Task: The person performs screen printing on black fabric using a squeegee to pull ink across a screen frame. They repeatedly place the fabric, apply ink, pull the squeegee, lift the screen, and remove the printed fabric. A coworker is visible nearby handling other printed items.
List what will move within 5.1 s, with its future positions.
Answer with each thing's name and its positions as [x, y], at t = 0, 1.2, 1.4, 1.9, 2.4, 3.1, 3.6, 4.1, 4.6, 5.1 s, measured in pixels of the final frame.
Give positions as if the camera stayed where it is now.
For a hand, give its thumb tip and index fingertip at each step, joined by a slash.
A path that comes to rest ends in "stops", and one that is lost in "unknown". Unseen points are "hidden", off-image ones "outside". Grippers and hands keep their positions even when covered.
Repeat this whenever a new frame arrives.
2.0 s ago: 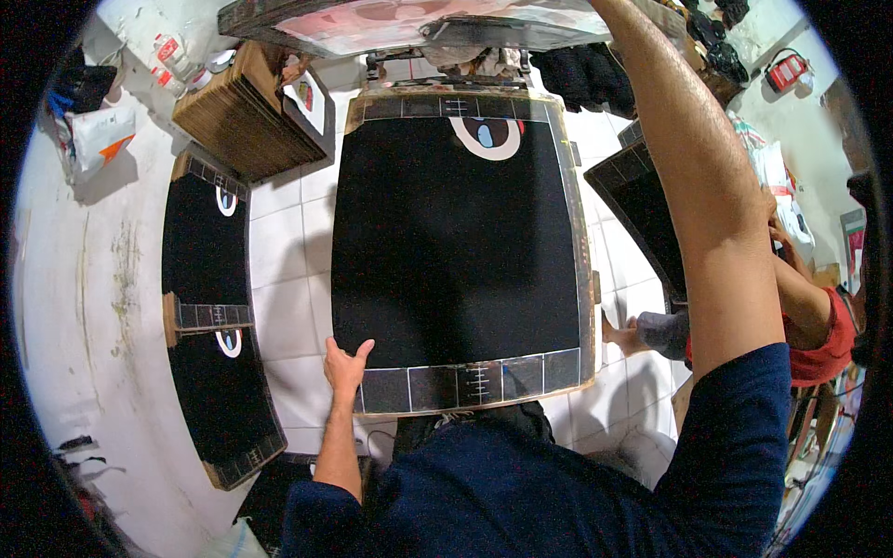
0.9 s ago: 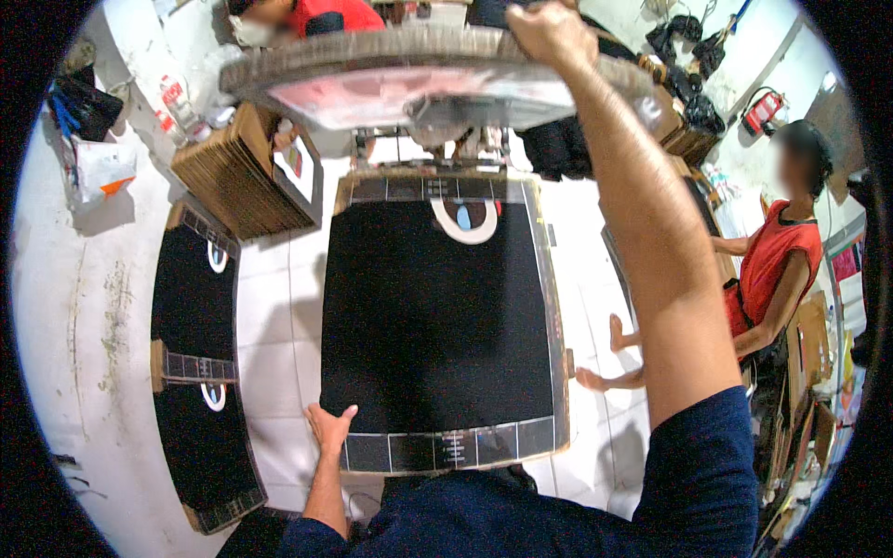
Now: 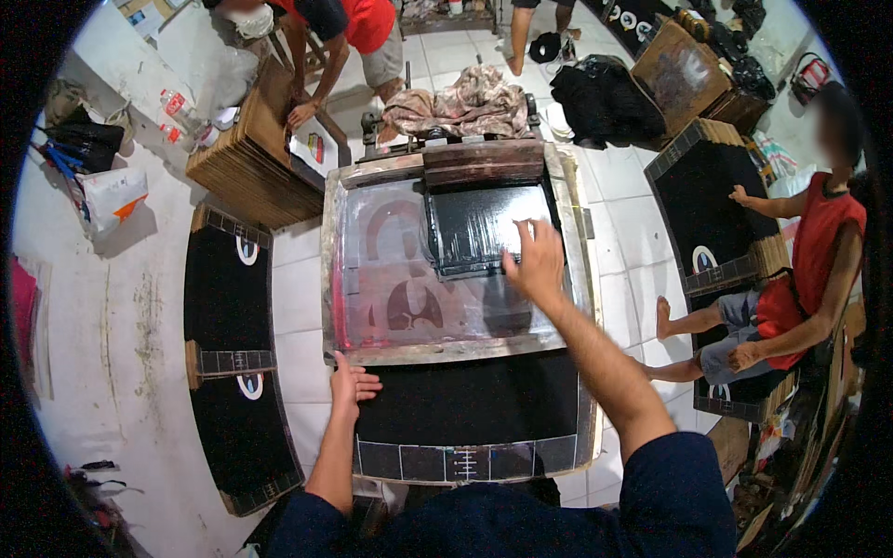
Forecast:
wooden squeegee: [483, 163] [470, 202] [497, 230] [489, 171] [503, 229] [505, 220] [502, 231] [509, 251] [509, 240] [492, 170]
left hand: [343, 353]/[360, 366] [347, 360]/[324, 364] [348, 360]/[325, 363] [347, 363]/[325, 364] [349, 364]/[325, 364] [347, 364]/[324, 366] [347, 363]/[324, 366] [373, 371]/[325, 353] [367, 371]/[323, 354] [365, 372]/[322, 356]
right hand: [509, 251]/[517, 222] [481, 201]/[465, 195] [511, 228]/[500, 220] [501, 171]/[495, 165] [516, 237]/[507, 222] [514, 233]/[509, 218] [515, 235]/[506, 221] [516, 255]/[511, 244] [517, 250]/[513, 231] [493, 178]/[494, 161]

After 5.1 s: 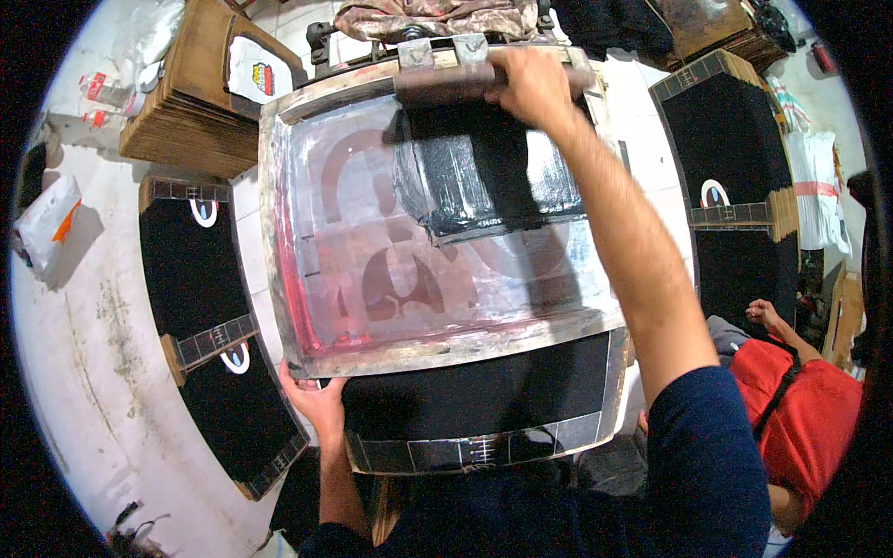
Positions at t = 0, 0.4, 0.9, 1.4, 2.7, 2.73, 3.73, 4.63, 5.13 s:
wooden screen printing frame: [440, 212] [435, 214] [436, 220] [391, 235] [472, 309] [409, 226] [403, 208] [381, 244] [358, 248]
wooden squeegee: [491, 81] [517, 141] [487, 69] [448, 92] stops
dark prop stick: hidden hidden hidden hidden hidden hidden [631, 315] [501, 358] [470, 408]
left hand: [342, 367]/[287, 352] [343, 368]/[288, 349] [346, 368]/[278, 348] [187, 374]/[126, 343] [259, 345]/[288, 318] [267, 339]/[295, 319] [288, 339]/[305, 325] [331, 335]/[358, 309] [286, 408]/[289, 406]
right hand: [491, 92]/[492, 68] [525, 152]/[522, 129] [540, 81]/[545, 45] [781, 183]/[761, 126] [606, 362]/[627, 347] [611, 352]/[627, 338] [682, 255]/[659, 255] [509, 320]/[530, 307] [401, 350]/[406, 337]

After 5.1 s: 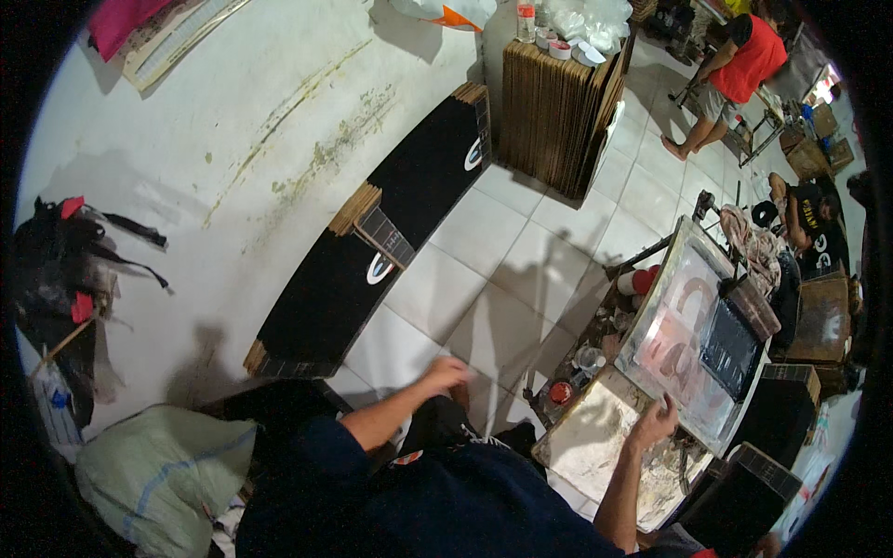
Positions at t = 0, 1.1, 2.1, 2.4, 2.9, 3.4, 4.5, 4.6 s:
stack of boards with black fabric: [426, 167] [426, 167] [433, 173] [440, 189] [463, 202] [477, 206] [495, 213] [500, 214]
left hand: [477, 377]/[472, 377] [366, 47]/[391, 27] [400, 229]/[363, 238] [379, 242]/[337, 230] [379, 261]/[345, 234] [368, 262]/[344, 234] [440, 217]/[429, 238] [445, 229]/[435, 250]
right hand: [659, 402]/[667, 396] [569, 163]/[567, 163] [491, 112]/[478, 101] [518, 117]/[509, 111] [552, 134]/[548, 130] [582, 152]/[573, 145] [600, 167]/[591, 165] [598, 166]/[590, 164]

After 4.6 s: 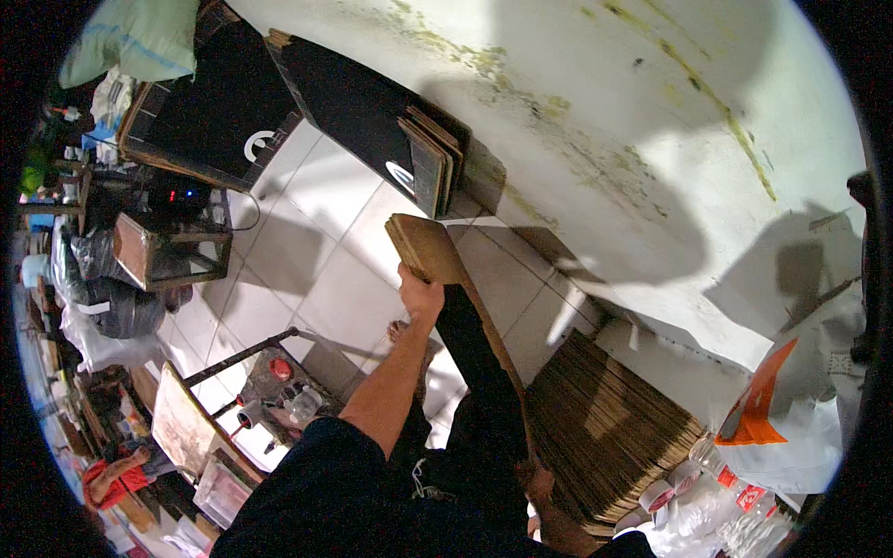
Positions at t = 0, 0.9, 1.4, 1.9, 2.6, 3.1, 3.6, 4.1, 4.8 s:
stack of boards with black fabric: [472, 342] [233, 334] [217, 351] [264, 368] [281, 367] stops
stack of boards with black fabric: [366, 119] [366, 119] [366, 119] [366, 119] [366, 119] [358, 110] [356, 112] [350, 153] [316, 241]
left hand: [434, 275]/[404, 260] [356, 382]/[339, 368] [355, 416]/[343, 417] [409, 451]/[401, 454] [395, 468]/[389, 493] [410, 313]/[411, 315] [437, 185]/[457, 170] [376, 248]/[394, 246] [368, 351]/[379, 344]
right hand: [516, 471]/[527, 459] [399, 380]/[403, 359] [329, 426]/[342, 416] [365, 471]/[377, 450] [439, 185]/[464, 160] [443, 156]/[471, 119] [392, 151]/[409, 130] [321, 149]/[334, 117] [292, 257]/[296, 225]

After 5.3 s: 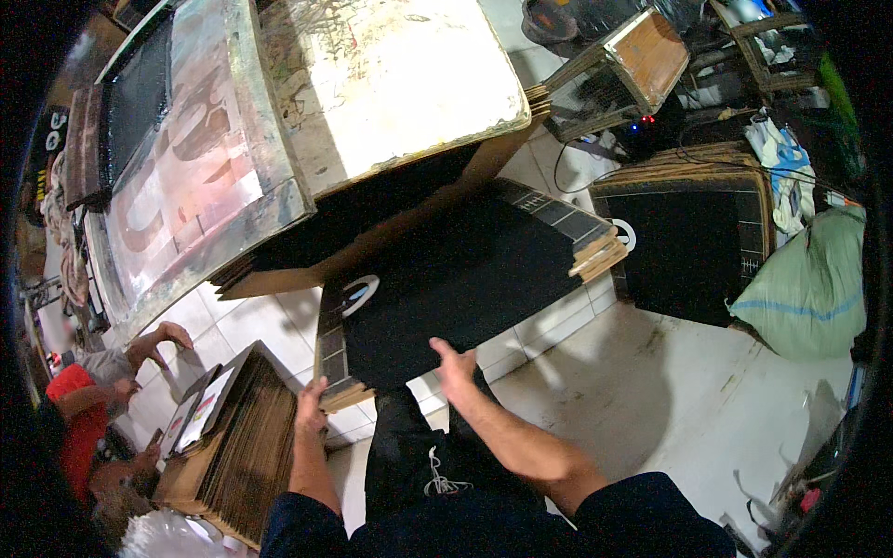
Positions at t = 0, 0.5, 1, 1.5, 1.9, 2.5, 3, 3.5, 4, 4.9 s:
stack of boards with black fabric: [460, 286] [418, 244] [511, 158] stops
left hand: [323, 376]/[329, 376] [245, 331]/[259, 331] [249, 317]/[260, 325] [389, 272]/[387, 281] [389, 190]/[373, 229] [423, 193]/[406, 229] [344, 147]/[336, 180] [344, 151]/[336, 193] [305, 116]/[292, 142] [495, 183]/[488, 188]
right hand: [434, 340]/[461, 332] [409, 308]/[423, 292] [609, 303]/[611, 298] [664, 140]/[657, 141] [635, 55]/[627, 55] outside outside outside outside unknown

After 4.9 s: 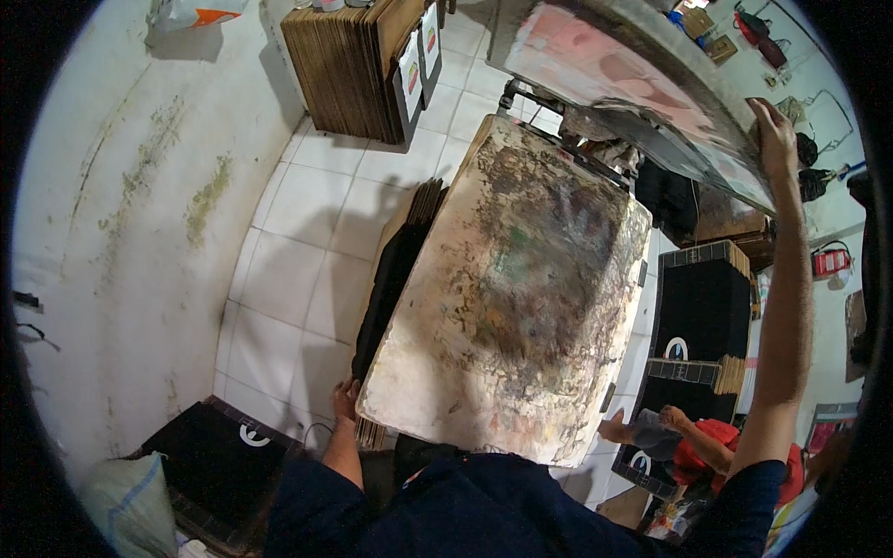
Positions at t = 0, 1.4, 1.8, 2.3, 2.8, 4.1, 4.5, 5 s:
wooden screen printing frame: [642, 98] [612, 76] [605, 88] [604, 89] [617, 83] [530, 250] stops
wooden squeegee: hidden hidden hidden hidden hidden [602, 193] [600, 243] [598, 251]
board with black fabric: [380, 300] [304, 278] [505, 313] [505, 306] [506, 299] [493, 363] stops
left hand: [351, 382]/[353, 377] [184, 418]/[197, 432] [371, 372]/[349, 381] [371, 362]/[342, 358] [374, 352]/[340, 341] [428, 326]/[369, 281] stops
right hand: [754, 100]/[749, 100] [734, 83]/[733, 91] [746, 100]/[738, 107] [748, 91]/[745, 101] [750, 85]/[746, 100] [586, 202]/[592, 178] [581, 253]/[588, 240] [584, 262]/[590, 251]

